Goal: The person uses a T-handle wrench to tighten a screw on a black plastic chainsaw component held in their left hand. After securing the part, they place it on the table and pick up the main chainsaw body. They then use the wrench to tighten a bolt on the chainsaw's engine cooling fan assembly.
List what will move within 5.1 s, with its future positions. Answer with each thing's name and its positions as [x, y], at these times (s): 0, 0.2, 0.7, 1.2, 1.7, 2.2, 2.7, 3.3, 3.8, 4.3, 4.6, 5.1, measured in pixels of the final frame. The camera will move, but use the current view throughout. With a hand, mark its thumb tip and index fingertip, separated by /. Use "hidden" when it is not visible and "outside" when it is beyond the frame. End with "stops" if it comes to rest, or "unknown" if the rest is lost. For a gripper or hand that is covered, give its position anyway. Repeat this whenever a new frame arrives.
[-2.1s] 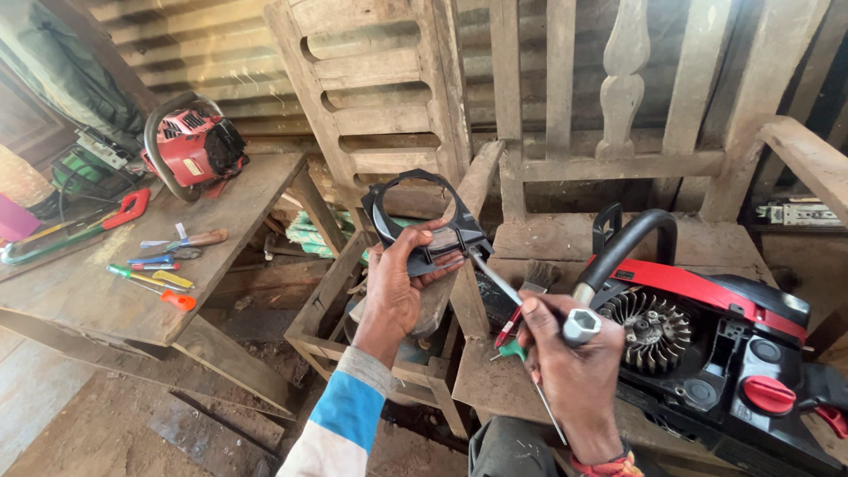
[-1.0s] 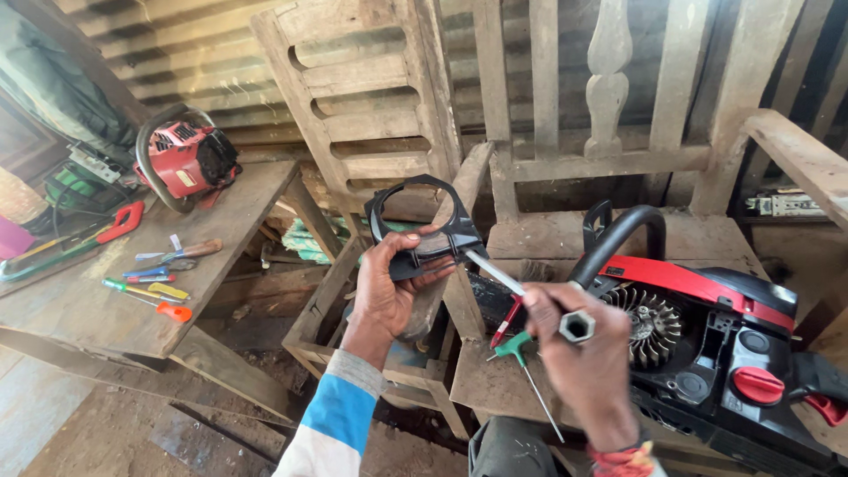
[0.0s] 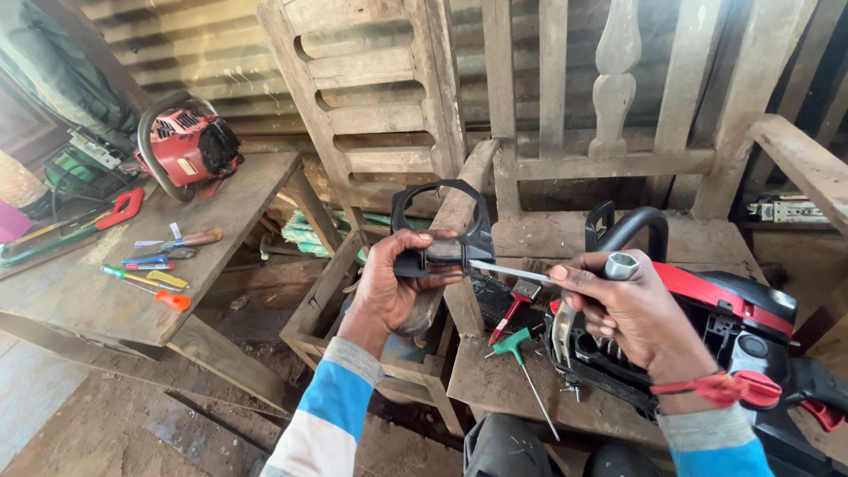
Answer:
black plastic ring-shaped fan shroud: [441, 229] [441, 230] [445, 226] [437, 228] [430, 227] [430, 224] [418, 222] stops
metal T-handle socket wrench: [554, 280] [567, 277] [539, 290] [497, 309] [490, 308] [508, 295] [505, 290] [506, 290] [509, 288] [506, 301] [497, 303] [496, 320]
left hand: [419, 238]/[445, 236] [417, 238]/[439, 236] [426, 237]/[443, 235] [424, 236]/[442, 235] [417, 234]/[441, 230] [421, 237]/[439, 233] [415, 237]/[430, 232] [421, 239]/[430, 240] [425, 242]/[429, 241] [427, 242]/[431, 241] [430, 243]/[437, 240] [423, 235]/[433, 228]
right hand: [561, 271]/[554, 279] [580, 272]/[570, 273] [549, 299]/[550, 287] [494, 329]/[502, 309] [490, 335]/[497, 303] [519, 322]/[506, 283] [514, 328]/[507, 284] [510, 312]/[508, 281] [520, 321]/[517, 290] [512, 318]/[509, 297] [505, 320]/[500, 298] [491, 329]/[486, 306]

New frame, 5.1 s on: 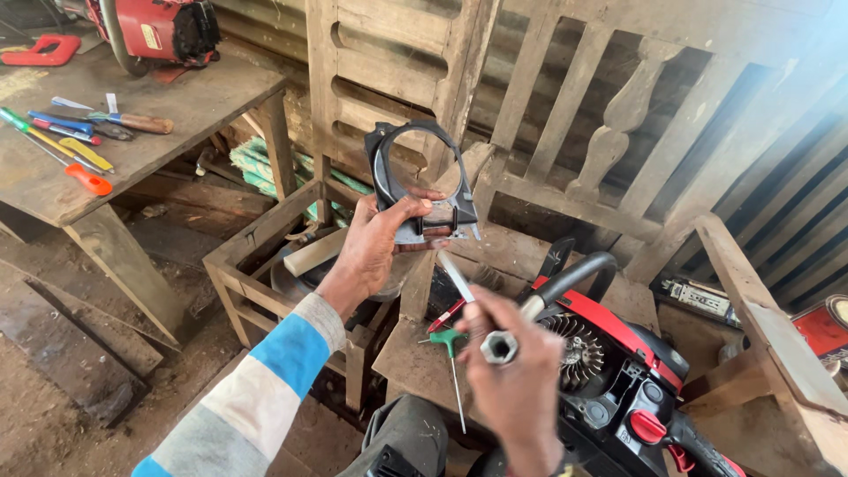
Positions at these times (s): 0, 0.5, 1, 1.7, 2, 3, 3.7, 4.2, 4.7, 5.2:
black plastic ring-shaped fan shroud: [421, 186] [418, 182] [419, 182] [434, 203] [432, 202] [427, 186] [420, 185] [418, 180] [420, 181] [414, 195]
metal T-handle socket wrench: [474, 305] [460, 307] [472, 289] [477, 295] [475, 293] [480, 285] [475, 311] [454, 291] [451, 290] [503, 272]
left hand: [424, 204]/[433, 200] [416, 192]/[431, 197] [410, 184]/[431, 194] [413, 193]/[438, 209] [410, 192]/[433, 203] [411, 194]/[424, 199] [417, 193]/[431, 198] [427, 197]/[444, 200] [423, 196]/[440, 198] [417, 195]/[433, 211]
right hand: [468, 312]/[467, 290] [460, 309]/[455, 295] [477, 290]/[468, 278] [480, 290]/[467, 283] [481, 293]/[472, 282] [486, 281]/[476, 275] [484, 307]/[471, 301] [455, 298]/[457, 279] [455, 302]/[458, 281] [503, 283]/[512, 259]

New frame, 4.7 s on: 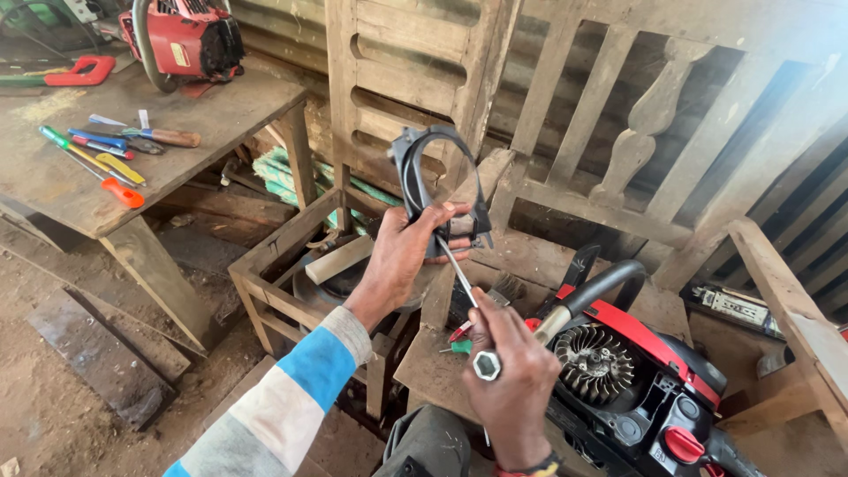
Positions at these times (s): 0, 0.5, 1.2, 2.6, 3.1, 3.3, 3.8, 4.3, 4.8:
black plastic ring-shaped fan shroud: [441, 189] [435, 204] [437, 193] [434, 199] [435, 199] [437, 198] [434, 199] [432, 203] [434, 209]
metal T-handle socket wrench: [473, 301] [528, 284] [476, 298] [476, 299] [483, 297] [481, 295] [475, 301] [467, 303] [488, 297]
left hand: [444, 205]/[462, 207] [438, 204]/[454, 220] [445, 208]/[462, 216] [437, 205]/[458, 215] [440, 204]/[460, 214] [440, 205]/[460, 213] [437, 205]/[457, 215] [439, 195]/[453, 215] [452, 206]/[461, 226]
right hand: [478, 313]/[480, 292] [528, 295]/[537, 271] [478, 305]/[473, 298] [479, 305]/[477, 293] [486, 298]/[480, 289] [484, 296]/[478, 289] [477, 303]/[475, 293] [467, 313]/[473, 297] [494, 332]/[495, 290]

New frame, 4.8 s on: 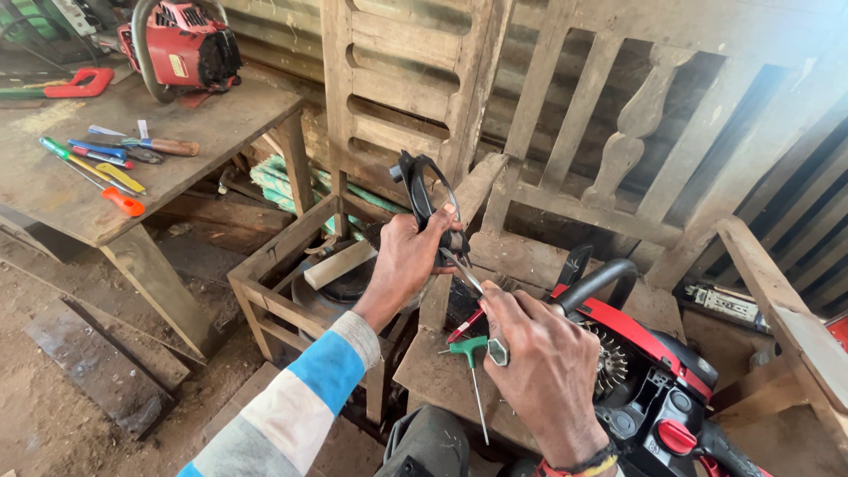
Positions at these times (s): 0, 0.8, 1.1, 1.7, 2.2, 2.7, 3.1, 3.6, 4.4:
black plastic ring-shaped fan shroud: [432, 212] [449, 204] [447, 202] [447, 203] [446, 200] [440, 196] [438, 193] [443, 200] [441, 201]
metal T-handle socket wrench: [485, 295] [525, 288] [505, 290] [507, 294] [494, 296] [484, 287] stops
right hand: [491, 330]/[491, 289] [531, 286]/[520, 279] [509, 286]/[497, 280] [511, 288]/[498, 287] [500, 293]/[487, 288] [487, 285]/[479, 279] [485, 290]/[479, 283] [498, 289]/[486, 286] [493, 289]/[481, 282]

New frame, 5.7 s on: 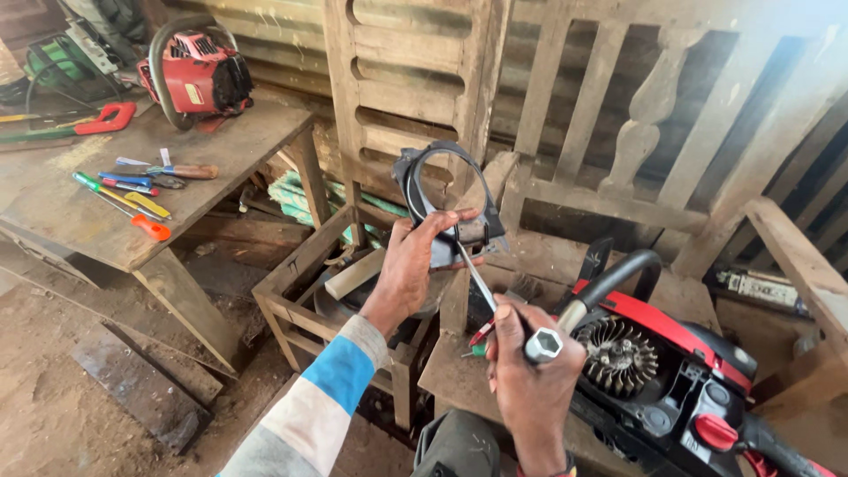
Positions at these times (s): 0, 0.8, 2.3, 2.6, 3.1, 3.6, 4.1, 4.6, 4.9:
black plastic ring-shaped fan shroud: [449, 205] [460, 193] [447, 200] [445, 200] [444, 201] [446, 194] [457, 198] [447, 218] [421, 131]
metal T-handle socket wrench: [497, 309] [494, 311] [528, 288] [521, 286] [522, 285] [524, 290] [551, 282] [573, 273] [547, 289]
left hand: [448, 212]/[466, 222] [453, 220]/[467, 231] [443, 212]/[453, 213] [441, 212]/[448, 220] [440, 215]/[447, 220] [444, 220]/[450, 223] [461, 221]/[468, 225] [426, 200]/[438, 206] [417, 188]/[410, 182]
right hand: [502, 307]/[493, 301] [495, 307]/[485, 307] [533, 292]/[525, 284] [525, 283]/[515, 280] [525, 281]/[514, 275] [520, 287]/[519, 292] [556, 275]/[548, 290] [561, 309]/[590, 263] [537, 302]/[557, 259]

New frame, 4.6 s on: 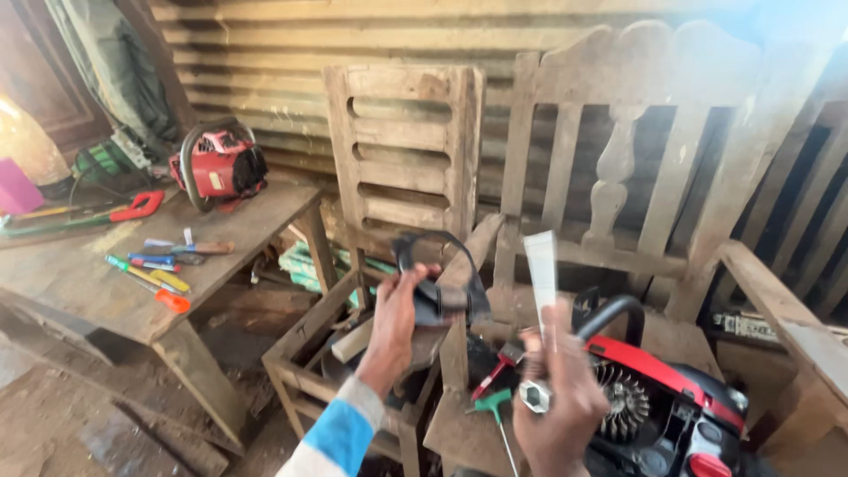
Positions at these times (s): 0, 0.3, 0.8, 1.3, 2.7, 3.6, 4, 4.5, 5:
black plastic ring-shaped fan shroud: [440, 278] [413, 208] [426, 266] [458, 334] [484, 435] [507, 313] [479, 338] [456, 388] [466, 432]
metal T-handle socket wrench: [546, 318] [531, 334] [557, 337] hidden hidden [474, 385] stops
left hand: [420, 264]/[432, 268] [412, 254]/[407, 249] [415, 306]/[423, 297] [457, 375]/[467, 358] [432, 428]/[455, 410] [343, 382]/[395, 387] [344, 383]/[395, 385] [363, 386]/[421, 402] [410, 415]/[431, 413]
right hand: [540, 351]/[555, 308] [521, 347]/[533, 308] [542, 349]/[555, 319] [473, 382]/[479, 368] [555, 454]/[532, 455] [580, 326]/[564, 340] [539, 336]/[536, 348] [519, 382]/[515, 397] outside/[535, 470]

